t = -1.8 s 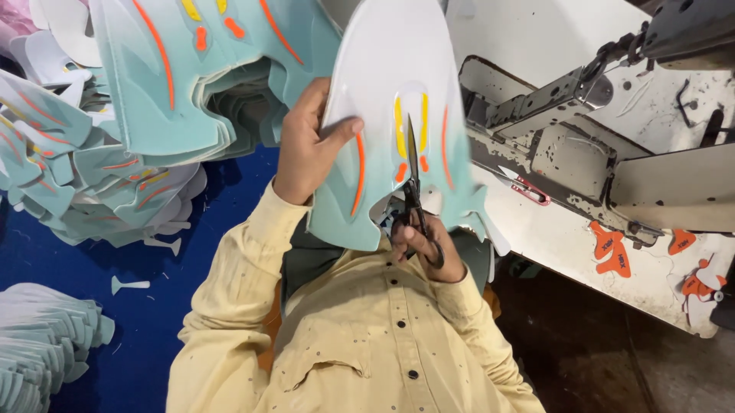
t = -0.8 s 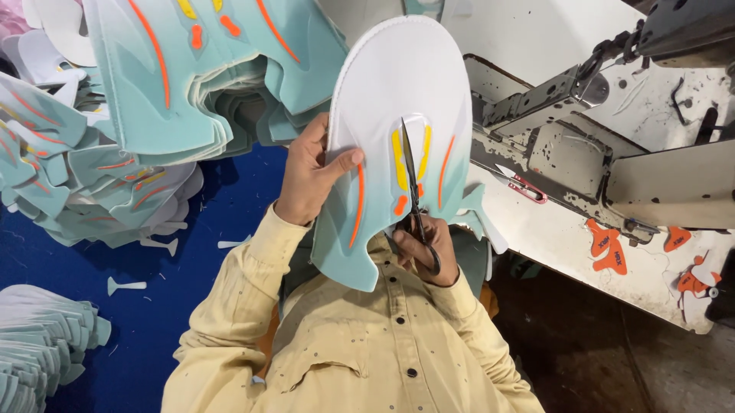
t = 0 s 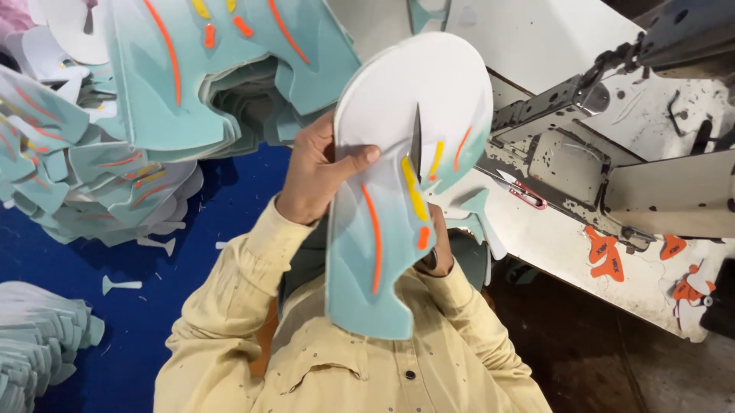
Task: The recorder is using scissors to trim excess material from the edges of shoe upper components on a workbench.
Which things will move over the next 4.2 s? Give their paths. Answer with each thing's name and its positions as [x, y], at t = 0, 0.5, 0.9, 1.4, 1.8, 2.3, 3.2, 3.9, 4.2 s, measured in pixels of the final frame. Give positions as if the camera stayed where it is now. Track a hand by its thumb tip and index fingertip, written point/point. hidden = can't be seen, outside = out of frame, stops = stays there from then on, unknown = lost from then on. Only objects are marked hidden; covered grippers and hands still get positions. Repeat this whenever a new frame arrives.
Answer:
black scissors: [417, 149] [417, 132] [422, 147] [407, 165] [413, 149] [412, 150] [431, 176] [439, 183] [442, 166]
teal and white shoe upper: [408, 166] [411, 155] [430, 161] [434, 161] [425, 129] [420, 131] [426, 181] [422, 204] [414, 202]
left hand: [379, 158]/[376, 119] [363, 155]/[360, 130] [363, 152]/[356, 112] [361, 166]/[360, 120] [378, 191]/[377, 155] [375, 161]/[372, 136] [388, 186]/[393, 175] [389, 198]/[395, 182] [376, 185]/[387, 161]
right hand: [405, 233]/[408, 209] [397, 231]/[394, 223] [396, 232]/[392, 231] [402, 245]/[402, 225] [404, 240]/[404, 219] [428, 246]/[427, 226] [427, 233]/[425, 208] [427, 236]/[421, 210] [429, 227]/[425, 202]

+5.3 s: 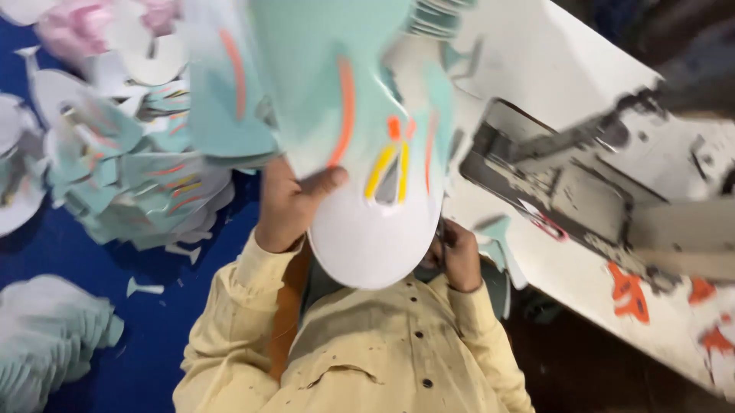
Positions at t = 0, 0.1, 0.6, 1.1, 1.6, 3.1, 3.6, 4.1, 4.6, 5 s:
black scissors: [443, 212] [435, 198] [424, 202] [434, 203] [450, 191] [446, 216] [443, 215] [446, 216] [442, 217] [449, 168]
teal and white shoe upper: [373, 155] [290, 97] [174, 101] stops
teal and white shoe upper: [224, 69] [236, 62] [278, 40] [371, 106] [409, 125] [448, 153] [443, 159] [445, 168] [442, 179] [441, 181]
left hand: [334, 171]/[333, 153] [243, 120]/[222, 101] [252, 71]/[179, 39] [347, 170]/[341, 152] [390, 180]/[394, 166] [398, 168]/[399, 125] [396, 164]/[400, 134] [406, 162]/[405, 134] [403, 172]/[406, 141] [408, 166]/[411, 134]
right hand: [426, 234]/[426, 233] [423, 231]/[425, 236] [414, 238]/[416, 243] [418, 260]/[413, 253] [419, 259]/[416, 237] [431, 254]/[434, 255] [426, 248]/[431, 258] [431, 250]/[423, 252] [427, 251]/[424, 252] [431, 247]/[440, 224]

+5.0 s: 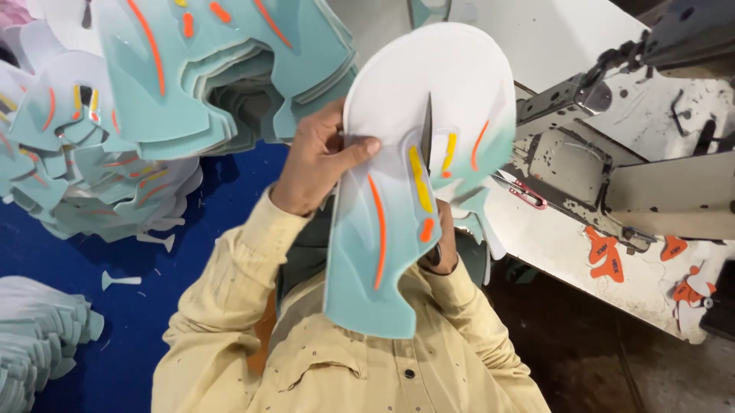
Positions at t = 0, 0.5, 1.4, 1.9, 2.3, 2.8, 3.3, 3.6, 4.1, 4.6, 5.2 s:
black scissors: [427, 140] [417, 124] [411, 149] [418, 149] [419, 133] [421, 157] [423, 173] [428, 174] [428, 158] [406, 142] [395, 184]
teal and white shoe upper: [416, 161] [407, 148] [432, 146] [443, 130] [416, 114] [413, 146] [416, 174] [420, 188] [398, 191] [374, 160] [55, 14]
teal and white shoe upper: [197, 21] [197, 21] [197, 21] [197, 21] [197, 21] [197, 21] [197, 21] [197, 21] [197, 21] [197, 21] [182, 25]
left hand: [378, 147]/[379, 111] [351, 144]/[347, 109] [360, 156]/[358, 120] [375, 158]/[374, 121] [368, 148]/[368, 126] [376, 167]/[382, 151] [379, 181]/[385, 164] [379, 186]/[384, 171] [360, 174]/[374, 142] [319, 152]/[311, 113] [181, 60]/[78, 33]
right hand: [413, 226]/[421, 200] [390, 223]/[384, 208] [399, 232]/[398, 224] [400, 223]/[399, 204] [403, 230]/[397, 219] [408, 225]/[403, 218] [428, 233]/[421, 229] [432, 238]/[425, 235] [419, 219]/[412, 217] [413, 213]/[404, 211] [384, 219]/[388, 223]

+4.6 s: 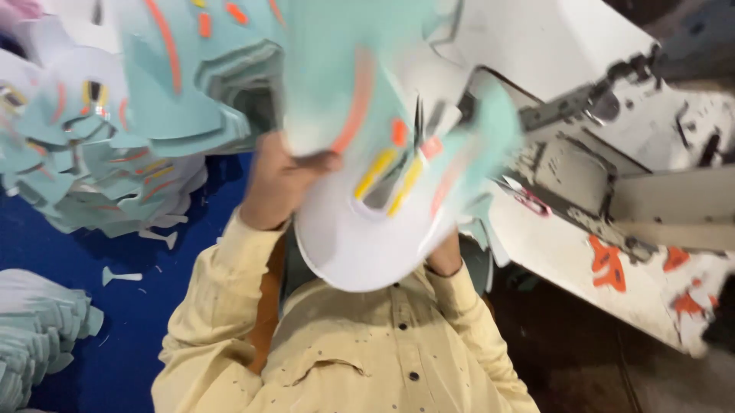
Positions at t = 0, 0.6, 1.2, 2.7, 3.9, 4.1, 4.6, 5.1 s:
black scissors: [413, 149] [402, 190] [402, 169] [426, 200] [424, 209] [422, 207] [427, 163] [431, 146]
teal and white shoe upper: [385, 166] [82, 16] stops
teal and white shoe upper: [212, 21] [203, 32] [323, 65] [419, 127] [418, 160] stops
left hand: [330, 157]/[324, 120] [198, 65]/[101, 38] [302, 148]/[290, 118] [362, 151]/[361, 125] [385, 152]/[383, 113] [386, 153]/[383, 108] [384, 137]/[382, 97] [367, 148]/[365, 121]
right hand: [419, 219]/[410, 217] [390, 224]/[394, 229] [396, 241]/[391, 233] [417, 241]/[420, 239] [407, 242]/[402, 239] [408, 240]/[407, 239] [412, 230]/[412, 209] [418, 222]/[423, 198]

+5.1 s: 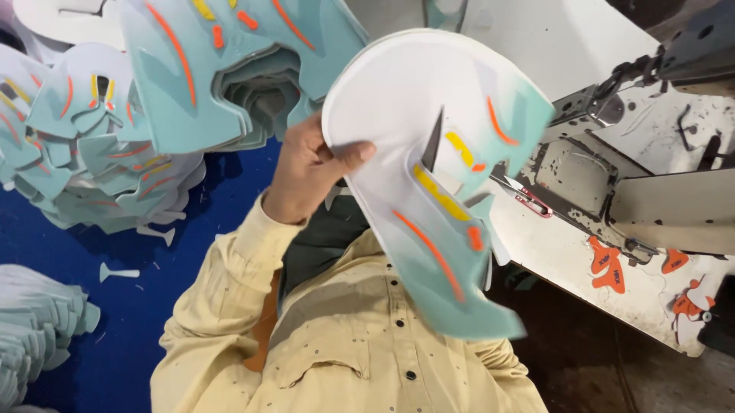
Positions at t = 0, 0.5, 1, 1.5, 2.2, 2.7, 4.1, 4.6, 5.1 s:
black scissors: [433, 147] [435, 152] [422, 161] [435, 154] [431, 153] [440, 175] [418, 190] stops
teal and white shoe upper: [425, 166] [446, 163] [456, 156] [439, 136] [431, 147] [431, 180] [195, 47] [48, 78] [48, 78]
teal and white shoe upper: [225, 25] [225, 25] [225, 25] [225, 25] [225, 25] [225, 25] [225, 25] [225, 25] [372, 84]
left hand: [369, 152]/[367, 124] [379, 161]/[370, 110] [389, 164]/[386, 116] [384, 161]/[382, 139] [388, 178]/[390, 154] [395, 181]/[399, 167] [106, 73]/[47, 25] [209, 65]/[102, 41] [343, 153]/[332, 125]
right hand: [419, 223]/[424, 199] [431, 232]/[434, 212] [437, 237]/[439, 217] [438, 246]/[439, 227] [443, 250]/[442, 233] [443, 250]/[441, 235] [404, 223]/[404, 227] [402, 219]/[403, 229] [397, 257]/[389, 238]

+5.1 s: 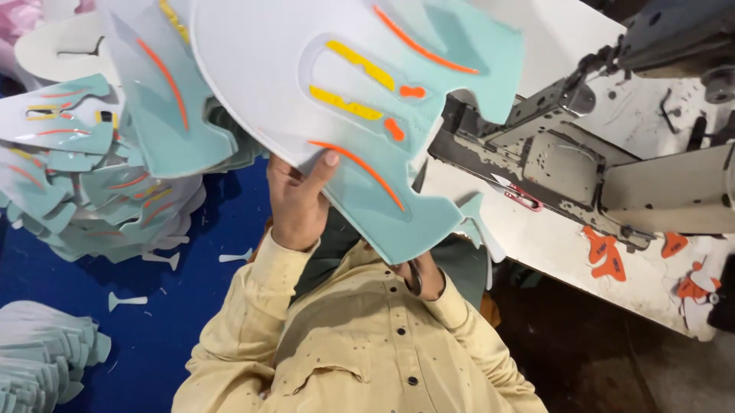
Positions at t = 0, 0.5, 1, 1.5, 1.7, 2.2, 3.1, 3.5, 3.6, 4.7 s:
black scissors: [418, 189] [430, 184] [430, 190] [437, 189] [433, 191] [427, 192] [434, 195] [428, 197] [432, 193] [422, 157]
teal and white shoe upper: [354, 89] [384, 105] [396, 110] [416, 114] [422, 121] [415, 125] [420, 156] [418, 170] [421, 159] [429, 166]
left hand: [333, 158]/[322, 132] [358, 165]/[356, 144] [359, 157]/[360, 141] [363, 147]/[366, 127] [365, 145]/[368, 127] [364, 147]/[368, 125] [383, 153]/[382, 120] [378, 163]/[381, 130] [375, 148]/[378, 126] [360, 159]/[351, 118]
right hand: [398, 261]/[390, 243] [410, 249]/[410, 225] [424, 243]/[422, 238] [429, 234]/[435, 240] [426, 234]/[430, 238] [419, 231]/[424, 238] [414, 234]/[408, 230] [414, 237]/[415, 235] [415, 237]/[416, 232] [401, 239]/[399, 232]

